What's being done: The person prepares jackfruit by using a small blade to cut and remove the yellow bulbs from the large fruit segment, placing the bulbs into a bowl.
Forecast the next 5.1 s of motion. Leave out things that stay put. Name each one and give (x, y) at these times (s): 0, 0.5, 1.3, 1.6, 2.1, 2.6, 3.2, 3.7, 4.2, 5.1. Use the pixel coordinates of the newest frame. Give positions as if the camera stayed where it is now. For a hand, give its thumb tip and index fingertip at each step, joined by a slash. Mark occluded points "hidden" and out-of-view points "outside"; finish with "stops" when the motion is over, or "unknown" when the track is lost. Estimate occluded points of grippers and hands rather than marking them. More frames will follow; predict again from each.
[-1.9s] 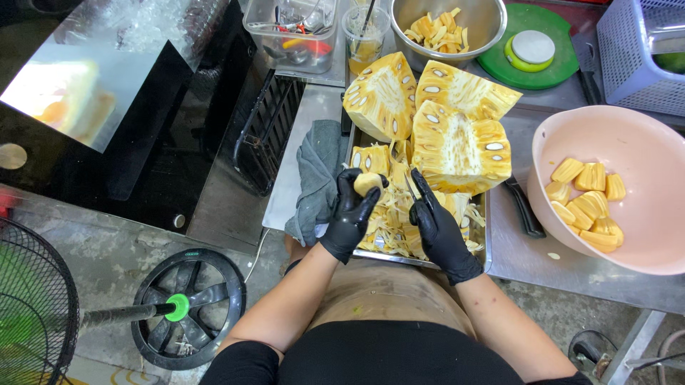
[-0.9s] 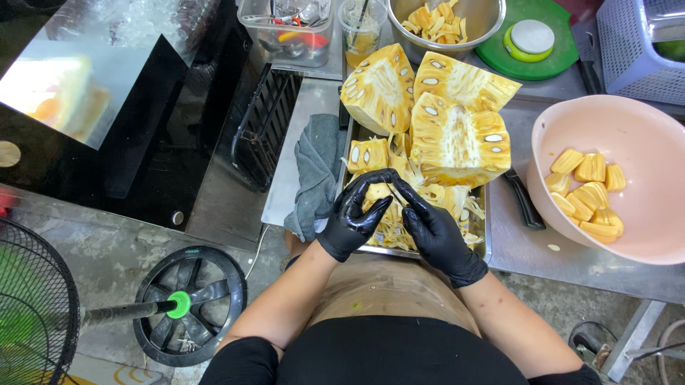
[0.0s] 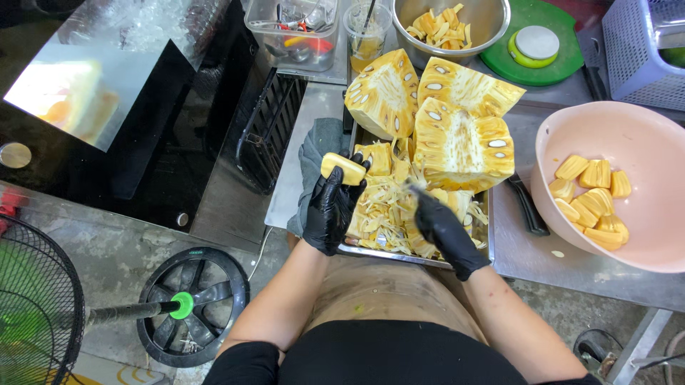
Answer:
small red-handled knife: (413, 190) (411, 207) (431, 196) (453, 185) (473, 188) (468, 206) (488, 220) (440, 205) (443, 208) (436, 234)
yellow jackfruit bulb: (342, 168) (384, 191) (602, 192) stops
fibrous jackfruit chunk: (455, 203) (455, 203) (455, 203) (455, 203) (455, 203) (452, 204) (458, 214) (408, 205) (411, 214) (415, 200)
left hand: (337, 169)/(345, 154) (389, 194)/(388, 169) (402, 203)/(407, 188) (392, 206)/(396, 190) (402, 202)/(398, 197) (396, 212)/(380, 214) (416, 229)/(418, 197) (404, 211)/(400, 191) (406, 212)/(413, 190) (413, 207)/(416, 176)
right hand: (431, 191)/(417, 178) (395, 212)/(394, 189) (430, 203)/(429, 185) (434, 190)/(432, 174) (450, 188)/(451, 166) (448, 210)/(469, 186) (463, 230)/(478, 218) (419, 211)/(418, 183) (421, 217)/(416, 196) (434, 187)/(410, 199)

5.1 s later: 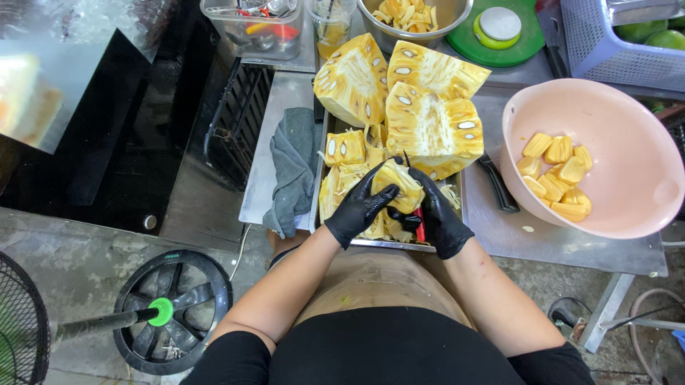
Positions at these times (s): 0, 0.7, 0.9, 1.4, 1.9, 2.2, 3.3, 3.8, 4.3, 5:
small red-handled knife: (418, 219) (430, 193) (418, 202) (414, 195) (434, 213) (392, 199) (405, 186) (418, 181) (411, 188) (403, 198)
fibrous jackfruit chunk: (397, 186) (392, 188) (387, 186) (389, 185) (371, 175) (371, 173) (373, 185) (372, 194) (362, 201) (367, 198)
left hand: (396, 193)/(396, 162) (389, 205)/(384, 172) (377, 196)/(384, 191) (373, 180)/(386, 160) (362, 179)/(369, 157) (361, 178)/(366, 156) (361, 184)/(375, 173) (360, 188)/(376, 184) (354, 186)/(380, 190) (355, 183)/(376, 180)
right hand: (415, 172)/(392, 185) (399, 200)/(400, 178) (386, 214)/(394, 179) (389, 202)/(403, 172) (433, 183)/(418, 169) (403, 210)/(403, 170) (407, 199)/(402, 160) (421, 193)/(410, 167) (426, 181)/(418, 157) (384, 205)/(386, 175)

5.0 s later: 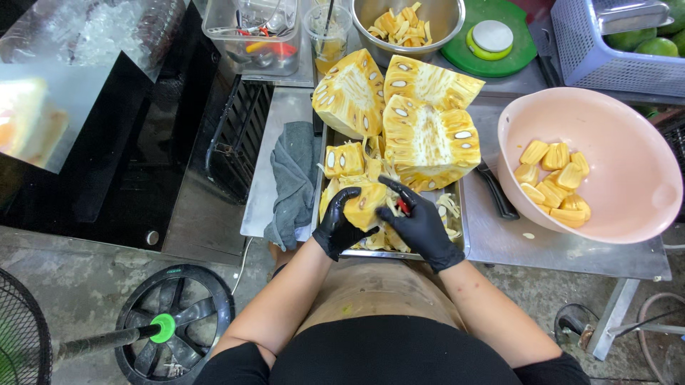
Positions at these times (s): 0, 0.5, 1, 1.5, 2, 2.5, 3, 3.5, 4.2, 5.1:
small red-handled knife: (401, 204) (443, 191) (420, 213) (402, 223) (440, 190) (430, 200) (404, 199) (399, 193) (413, 205) (418, 188)
fibrous jackfruit chunk: (366, 205) (353, 215) (377, 213) (376, 219) (363, 229) (373, 231) stops
small jackfruit bulb: hidden hidden hidden hidden (420, 179) (381, 191) (379, 191) (383, 193) (359, 174) (369, 179)
left hand: (355, 190)/(375, 187) (351, 194)/(378, 203) (363, 177)/(390, 204) (380, 197)/(395, 209) (370, 202)/(376, 199) (377, 195)/(380, 183) (381, 200)/(381, 185) (382, 204)/(379, 184) (371, 190)/(375, 177) (372, 191)/(373, 170)
right hand: (382, 211)/(385, 181) (433, 188)/(433, 173) (399, 228)/(391, 186) (392, 229)/(385, 204) (427, 188)/(419, 180) (414, 199)/(411, 167) (406, 211)/(400, 182) (402, 202)/(399, 182) (416, 197)/(409, 193) (412, 199)/(410, 173)

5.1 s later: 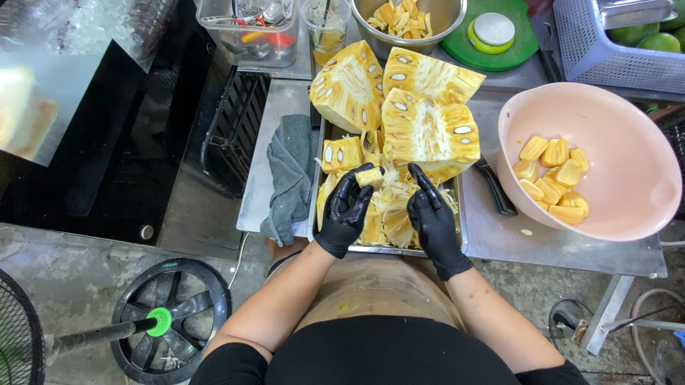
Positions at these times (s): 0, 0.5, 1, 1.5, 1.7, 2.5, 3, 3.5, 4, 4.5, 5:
small red-handled knife: (417, 186) (416, 192) (414, 197) (431, 205) (424, 203) (423, 200) (419, 203) (446, 196) (435, 190) (430, 208) (404, 224)
small jackfruit bulb: (368, 176) (365, 176) (373, 185) (366, 193) (377, 190) (383, 188) (385, 193) (364, 179) (384, 194) (373, 203) (381, 210)
left hand: (371, 189)/(372, 168) (364, 186)/(366, 165) (371, 194)/(373, 173) (358, 185)/(371, 183) (367, 194)/(367, 177) (382, 201)/(378, 175) (383, 206)/(382, 183) (364, 190)/(362, 168) (382, 208)/(379, 172) (387, 214)/(385, 183) (386, 224)/(393, 182)
right hand: (411, 197)/(410, 171) (424, 194)/(423, 169) (395, 197)/(398, 187) (416, 207)/(420, 198) (408, 207)/(407, 185) (398, 202)/(405, 184) (395, 204)/(401, 189) (425, 202)/(434, 183) (412, 190)/(414, 182) (409, 210)/(408, 194) (400, 230)/(396, 208)

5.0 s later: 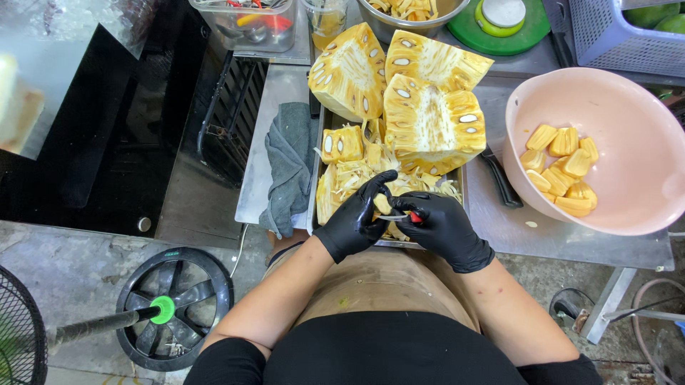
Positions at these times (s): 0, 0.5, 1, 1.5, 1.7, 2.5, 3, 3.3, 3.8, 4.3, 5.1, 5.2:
small red-handled knife: (405, 217) (418, 207) (414, 204) (441, 199) (441, 197) (398, 203) (395, 196) (409, 197) (405, 204) (426, 192) (471, 197) (473, 202)
small jackfruit bulb: (381, 203) (382, 200) (383, 202) (380, 191) (384, 186) (383, 177) (389, 183) (383, 184) (381, 190) (379, 182) hidden hidden
left hand: (385, 218)/(393, 174) (390, 215)/(394, 175) (391, 221)/(396, 187) (370, 194)/(381, 175) (377, 192)/(379, 171) (381, 193)/(379, 166) (384, 197)/(379, 172) (384, 193)/(380, 175) (376, 200)/(380, 181) (376, 189)/(375, 169) (392, 16)/(394, 11) (394, 84)/(392, 69)
right hand: (401, 223)/(396, 201) (399, 210)/(397, 198) (400, 211)/(398, 205) (426, 202)/(435, 204) (423, 198)/(427, 193) (399, 201)/(393, 174) (397, 194)/(391, 175) (390, 201)/(392, 175) (389, 204)/(390, 180) (404, 191)/(401, 176) (458, 197)/(451, 185) (459, 199)/(450, 192)

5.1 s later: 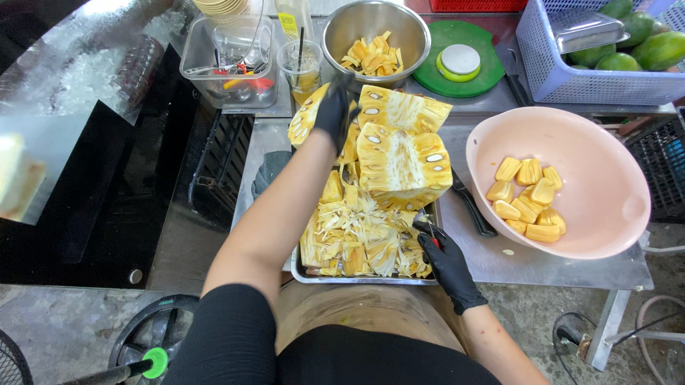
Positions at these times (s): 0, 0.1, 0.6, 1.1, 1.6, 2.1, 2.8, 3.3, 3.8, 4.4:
small red-handled knife: (435, 238) (437, 243) (425, 238) (391, 258) (374, 243) (372, 228) (369, 212) (357, 236) (346, 235) (401, 227)
fibrous jackfruit chunk: (354, 258) (354, 258) (354, 258) (349, 260) (358, 246) (390, 251) hidden hidden hidden hidden
thin jackfruit piece: hidden hidden hidden hidden hidden (311, 222) (344, 229) (339, 241) (333, 241) hidden
left hand: (346, 79)/(350, 74) (352, 138)/(352, 123) (334, 260)/(334, 242) (334, 258)/(332, 241) (343, 255)/(345, 224) (311, 237)/(319, 210) (348, 243)/(343, 218) (346, 253)/(337, 230) (344, 259)/(331, 232) (337, 236)/(346, 232)
right hand: (421, 239)/(416, 227) (423, 241)/(416, 234) (408, 245)/(406, 227) (378, 262)/(375, 248) (357, 261)/(355, 231) (387, 256)/(374, 234) (380, 227)/(371, 204) (361, 248)/(354, 226) (354, 254)/(345, 229) (400, 234)/(398, 217)

